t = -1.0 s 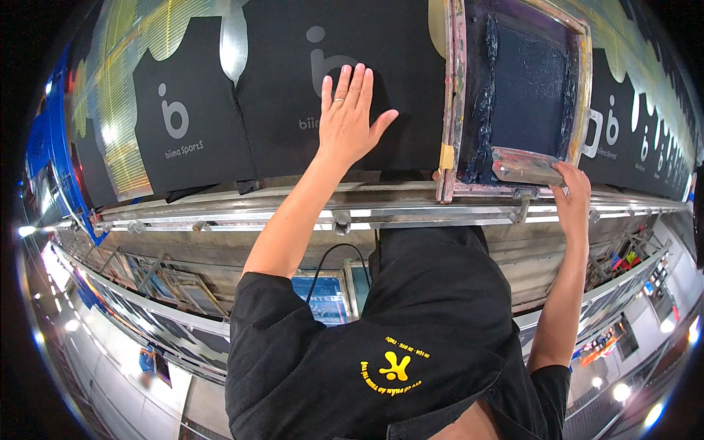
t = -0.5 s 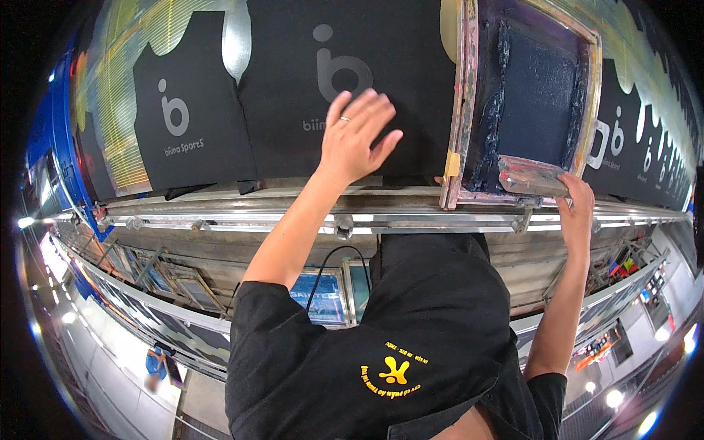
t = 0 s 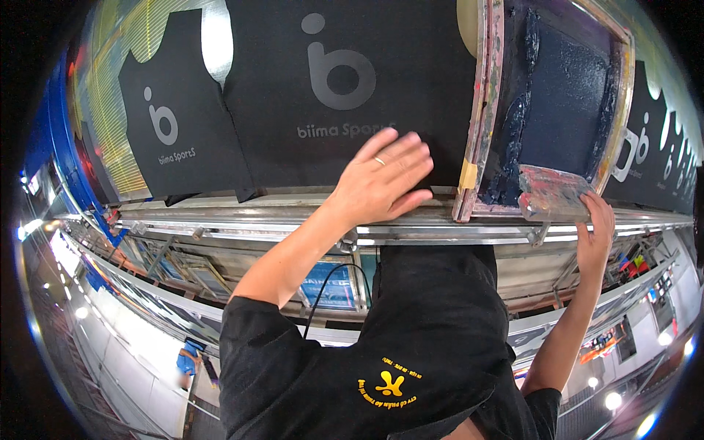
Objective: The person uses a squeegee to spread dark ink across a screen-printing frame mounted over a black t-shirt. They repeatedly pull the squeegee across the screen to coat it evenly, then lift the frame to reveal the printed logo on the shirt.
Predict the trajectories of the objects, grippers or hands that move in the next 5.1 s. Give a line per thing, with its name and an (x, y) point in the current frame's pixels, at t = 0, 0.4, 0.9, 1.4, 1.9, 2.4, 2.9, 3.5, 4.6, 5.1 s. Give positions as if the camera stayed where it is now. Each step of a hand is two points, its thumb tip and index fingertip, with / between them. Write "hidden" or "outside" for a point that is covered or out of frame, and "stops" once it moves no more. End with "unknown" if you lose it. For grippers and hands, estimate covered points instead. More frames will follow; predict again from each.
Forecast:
ink-stained squeegee: (556, 196) (555, 201) (553, 201) (553, 199) (554, 187) (559, 175) (563, 171) (547, 178) (546, 199) (546, 199)
left hand: (424, 192)/(426, 159) (405, 128)/(365, 76) (411, 142)/(384, 132) (420, 166)/(411, 125) (402, 121)/(375, 79) (208, 214)/(202, 213) (151, 271)/(163, 247) (408, 261)/(401, 250) (355, 78)/(355, 84) (354, 76)/(355, 82)
right hand: (583, 225)/(586, 197) (585, 229)/(586, 200) (585, 230)/(585, 201) (583, 229)/(585, 200) (583, 222)/(586, 195) (583, 203)/(589, 180) (582, 198)/(588, 177) (573, 201)/(577, 181) (582, 231)/(578, 200) (583, 231)/(578, 201)

